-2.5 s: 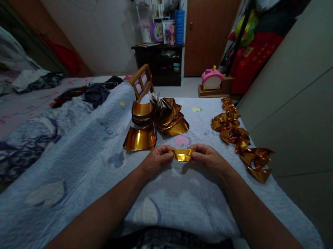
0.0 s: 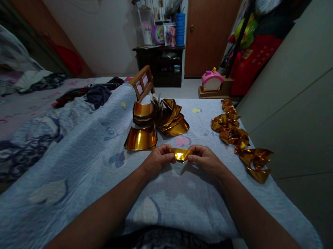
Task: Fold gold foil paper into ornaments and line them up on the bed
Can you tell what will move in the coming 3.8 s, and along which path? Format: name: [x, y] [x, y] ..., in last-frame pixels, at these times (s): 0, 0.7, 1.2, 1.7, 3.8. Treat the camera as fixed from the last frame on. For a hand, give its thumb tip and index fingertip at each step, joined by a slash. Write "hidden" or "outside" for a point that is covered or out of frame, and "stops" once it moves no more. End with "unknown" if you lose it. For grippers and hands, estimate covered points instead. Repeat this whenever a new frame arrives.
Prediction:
left hand: [175, 156]/[173, 154] [175, 155]/[174, 153] [175, 152]/[175, 152] [177, 152]/[175, 152] [169, 153]/[174, 147]

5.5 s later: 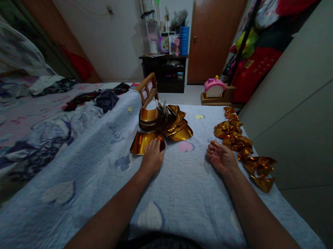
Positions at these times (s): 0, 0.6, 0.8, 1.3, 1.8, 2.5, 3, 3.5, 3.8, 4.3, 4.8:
gold foil sheet with white back: [146, 142] [147, 141] [147, 142] [146, 143] [145, 142] [179, 156] [181, 162] [185, 167] [186, 167] [185, 166] [185, 164]
left hand: [162, 150]/[160, 140] [163, 151]/[161, 143] [163, 151]/[161, 143] [159, 148]/[162, 148] [161, 147]/[162, 148] [169, 150]/[166, 144] [175, 155]/[165, 139] [177, 160]/[181, 154] [177, 164]/[182, 156] [178, 165]/[182, 156] [184, 173]/[185, 155]

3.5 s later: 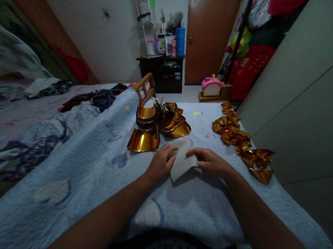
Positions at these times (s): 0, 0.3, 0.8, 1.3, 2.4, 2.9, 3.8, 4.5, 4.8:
left hand: [175, 156]/[179, 150] [175, 161]/[180, 152] [176, 161]/[180, 152] [183, 168]/[183, 150] [180, 155]/[176, 149] [180, 155]/[177, 152] [178, 153]/[176, 156] [176, 151]/[176, 157] [175, 150]/[175, 157]
right hand: [191, 166]/[186, 158] [195, 167]/[189, 163] [192, 167]/[188, 168] [189, 157]/[188, 162] [190, 153]/[193, 156] stops

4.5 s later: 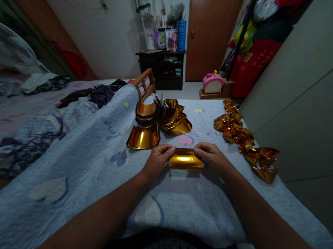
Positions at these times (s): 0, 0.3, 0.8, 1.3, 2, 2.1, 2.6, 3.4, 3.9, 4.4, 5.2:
left hand: [177, 149]/[177, 155] [176, 148]/[176, 155] [177, 149]/[177, 153] [177, 149]/[178, 152] [177, 150]/[178, 151] [177, 149]/[178, 151] [178, 149]/[178, 152] [175, 152]/[178, 148] [178, 154]/[181, 158] [182, 161]/[181, 157] [179, 165]/[181, 158]
right hand: [192, 150]/[194, 156] [193, 150]/[195, 154] [194, 151]/[196, 154] [194, 150]/[195, 154] [194, 150]/[195, 154] [194, 150]/[195, 154] [194, 150]/[194, 152] [193, 150]/[192, 150] [193, 149]/[190, 147] [190, 153]/[187, 153] [179, 161]/[186, 155]

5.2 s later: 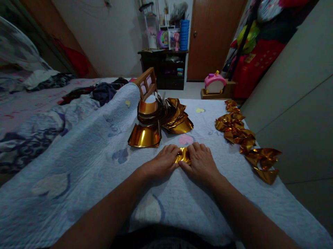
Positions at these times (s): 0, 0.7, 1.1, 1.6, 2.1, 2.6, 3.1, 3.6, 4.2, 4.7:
left hand: [179, 164]/[182, 157] [176, 165]/[183, 156] [175, 165]/[183, 157] [177, 167]/[183, 157] [179, 168]/[183, 158] [180, 166]/[183, 163] [180, 163]/[181, 163] [179, 162]/[181, 163] [179, 160]/[179, 162] [178, 158]/[177, 161]
right hand: [180, 160]/[187, 155] [185, 163]/[191, 151] [195, 162]/[196, 144] [206, 159]/[200, 142] [189, 166]/[189, 161] [187, 163]/[186, 161] [187, 162]/[185, 163] [190, 160]/[189, 163] [191, 158]/[190, 162] [193, 156]/[192, 160]

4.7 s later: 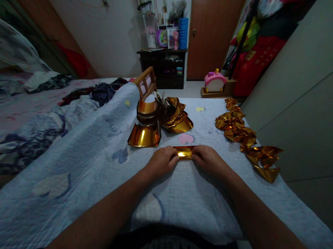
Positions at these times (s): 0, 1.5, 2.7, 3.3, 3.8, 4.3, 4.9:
right hand: [193, 155]/[192, 159] [193, 156]/[193, 158] [190, 156]/[190, 158] [181, 156]/[188, 153] [192, 155]/[197, 149] [200, 153]/[201, 150] [187, 155]/[187, 157]

